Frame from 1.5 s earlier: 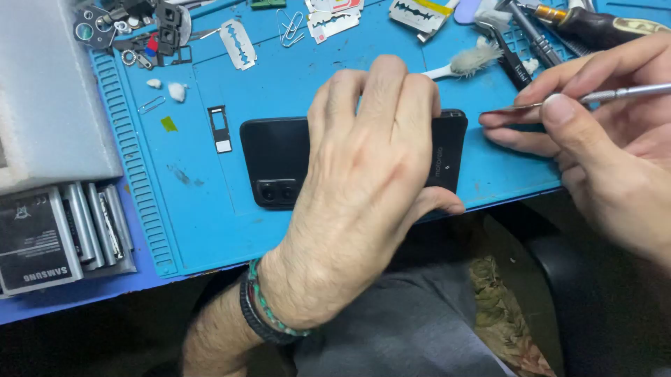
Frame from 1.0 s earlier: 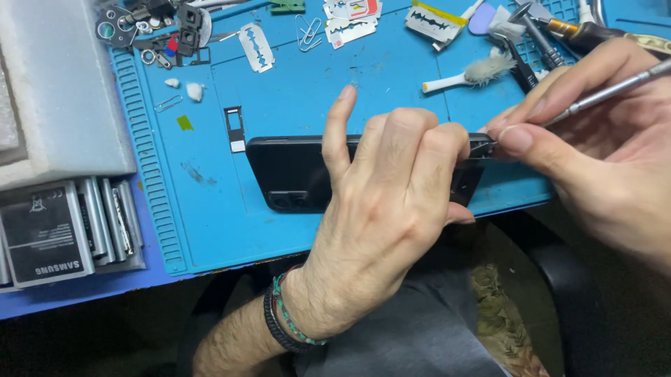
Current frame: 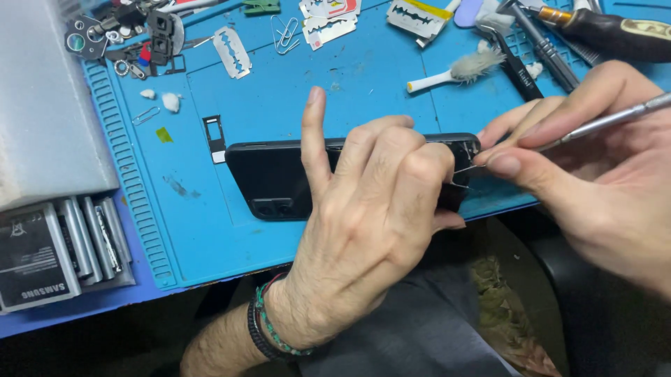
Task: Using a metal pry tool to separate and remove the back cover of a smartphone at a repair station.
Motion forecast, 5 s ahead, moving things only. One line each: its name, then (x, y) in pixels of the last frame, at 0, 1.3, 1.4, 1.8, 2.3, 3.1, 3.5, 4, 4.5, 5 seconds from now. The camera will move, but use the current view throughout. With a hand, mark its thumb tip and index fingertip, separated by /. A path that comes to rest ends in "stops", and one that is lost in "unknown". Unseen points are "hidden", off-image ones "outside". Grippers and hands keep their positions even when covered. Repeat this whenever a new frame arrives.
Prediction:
black Motorola smartphone: (354, 178) (360, 176) (361, 175) (358, 178) (344, 180) (187, 152) (191, 152) (182, 166) (188, 154) (177, 149)
metal pry tool: (592, 127) (610, 149) (596, 132) (557, 119) (593, 131) (465, 8) (415, 45) (423, 46) outside outside
left hand: (478, 196)/(438, 169) (455, 236)/(447, 146) (456, 240)/(444, 144) (414, 235)/(433, 152) (436, 241)/(432, 145) (261, 152)/(59, 17) unknown
right hand: (492, 153)/(540, 140) (543, 155)/(575, 130) (523, 150)/(566, 121) (475, 181)/(502, 161) (526, 157)/(533, 152) (330, 112)/(346, 141) (355, 149)/(366, 192) (322, 134)/(351, 182) outside unknown

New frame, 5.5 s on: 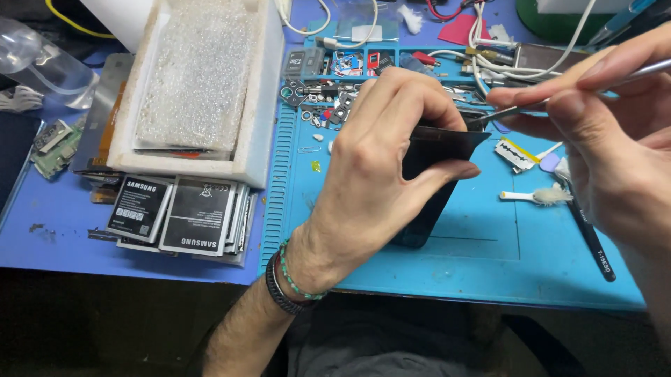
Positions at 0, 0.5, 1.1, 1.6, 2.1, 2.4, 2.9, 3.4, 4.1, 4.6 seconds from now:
black Motorola smartphone: (432, 173) (438, 168) (447, 183) (447, 190) (458, 201) (484, 207) (439, 197) (438, 204) (438, 210) (438, 201)
metal pry tool: (603, 84) (595, 109) (615, 170) (638, 156) (623, 181) (643, 204) (638, 215) (583, 181) (574, 211) (567, 197)
left hand: (481, 167)/(450, 132) (482, 165)/(452, 133) (485, 189)/(448, 150) (473, 216)/(453, 159) (480, 147)/(464, 178) (513, 150)/(493, 194) (456, 231)/(450, 174) (456, 146)/(443, 180) (467, 178)/(450, 184) (457, 168)/(445, 183)
right hand: (565, 90)/(589, 70) (533, 123)/(569, 103) (549, 178)/(579, 170) (556, 161)/(606, 147) (535, 183)/(579, 178) (555, 207)/(601, 200) (588, 199)/(629, 199) (506, 191)/(553, 181) (513, 219)/(559, 223) (499, 182)/(495, 169)

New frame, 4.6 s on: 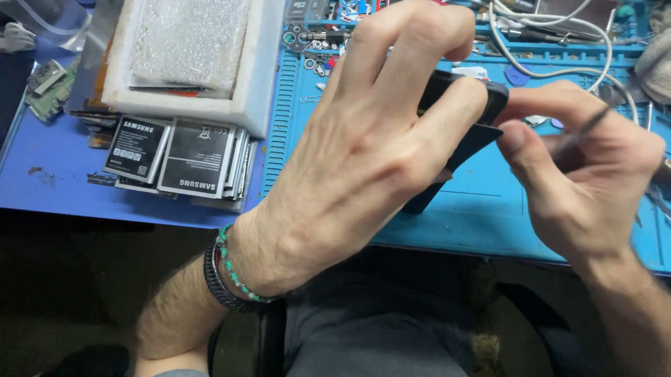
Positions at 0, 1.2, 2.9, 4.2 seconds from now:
black Motorola smartphone: (440, 136) (384, 161) (417, 143) (424, 113)
metal pry tool: (577, 136) (507, 207) (513, 184) (513, 184)
left hand: (463, 85)/(449, 103) (423, 176)/(397, 182) (427, 186)/(392, 168) (434, 172)/(394, 139)
right hand: (506, 121)/(503, 110) (466, 167)/(490, 102) (624, 127)/outside (496, 155)/(500, 154)

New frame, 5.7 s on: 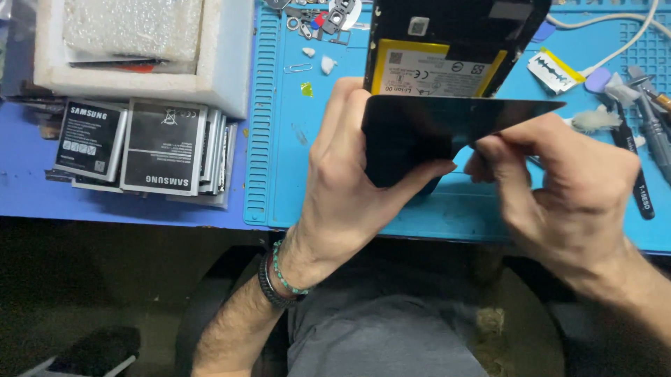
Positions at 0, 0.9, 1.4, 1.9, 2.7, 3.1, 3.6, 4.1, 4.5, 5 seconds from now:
black Motorola smartphone: (440, 84) (438, 91) (438, 91) (424, 135) (406, 110) (348, 95) (342, 96) (339, 102) (417, 111) (396, 98)
blue plastic opening pick: (482, 143) (461, 164) (463, 159) (469, 159) (478, 158) (462, 150) (443, 154) (447, 162) (452, 161) (456, 160)
left hand: (450, 156)/(394, 114) (449, 158)/(389, 137) (448, 166)/(391, 138) (404, 184)/(410, 167) (404, 174)/(417, 160) (409, 169)/(390, 144) (399, 175)/(387, 154) (389, 169)/(380, 156) (411, 170)/(418, 152) (411, 156)/(418, 151)
right hand: (486, 140)/(488, 153) (473, 166)/(476, 166) (465, 176)/(463, 167) (458, 184)/(445, 167) (471, 179)/(490, 154) (466, 148)/(451, 141) (447, 152)/(448, 148) (451, 158)/(451, 158) (460, 159)/(459, 156) (482, 161)/(464, 162)

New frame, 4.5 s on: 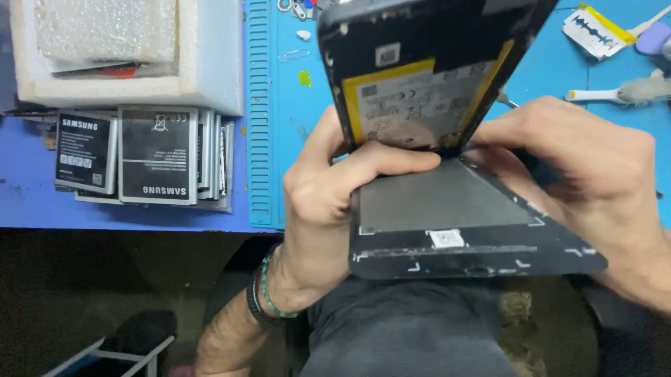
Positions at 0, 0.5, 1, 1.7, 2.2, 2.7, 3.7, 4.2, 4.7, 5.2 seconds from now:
black Motorola smartphone: (419, 105) (395, 90) (399, 82) (406, 91) (404, 88) (403, 91) (407, 87) (403, 88) (345, 92) (442, 155)
blue plastic opening pick: (464, 156) (470, 153) (484, 143) (470, 154) (462, 152) (467, 152) hidden hidden (521, 201) (510, 204)
left hand: (415, 174)/(423, 153) (416, 155)/(424, 151) (418, 155)/(421, 155) (410, 156)/(423, 161) (406, 153)/(421, 163) (408, 157)/(420, 163) (412, 154)/(416, 169) (409, 156)/(415, 170) (435, 165)/(410, 151) (351, 163)/(280, 84)
right hand: (474, 153)/(473, 150) (501, 152)/(479, 155) (497, 144)/(489, 148) (479, 151)/(475, 157) (492, 157)/(470, 156) (474, 155)/(473, 159) (468, 164)/(468, 161) (474, 175)/(458, 173) (520, 204)/(505, 199) (517, 204)/(510, 196)

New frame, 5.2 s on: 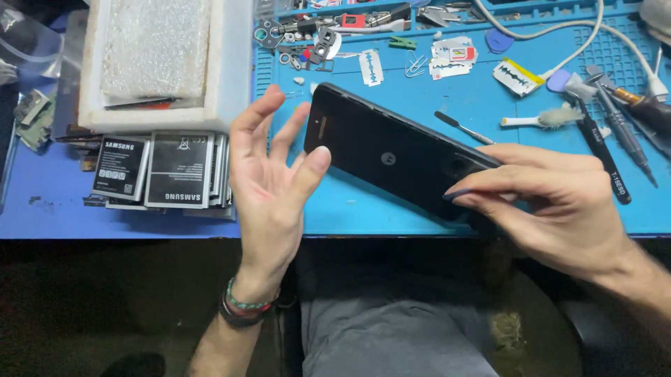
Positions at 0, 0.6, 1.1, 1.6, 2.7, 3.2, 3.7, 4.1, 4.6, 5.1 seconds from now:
black Motorola smartphone: (404, 159) (402, 150) (398, 144) (393, 152) (387, 153) stops
blue plastic opening pick: (457, 195) (455, 189) (564, 144) (485, 157) (468, 159) (468, 156) (474, 156) (467, 155) (487, 160) (479, 153)
left hand: (330, 157)/(281, 103) (451, 190)/(458, 142) (484, 201)/(455, 152) (481, 188)/(448, 155) (482, 190)/(445, 162) (481, 191)/(442, 161) (482, 190)/(441, 160) (482, 186)/(441, 161) (480, 183)/(438, 161) (479, 179)/(437, 157)
right hand: (462, 195)/(456, 188) (458, 190)/(456, 183) (553, 148)/(545, 147) (495, 147)/(493, 145) (471, 154)/(471, 147) (469, 153)/(477, 154) (471, 154)/(480, 154) (471, 151)/(480, 153) (490, 156)/(499, 160) (488, 151)/(499, 164)

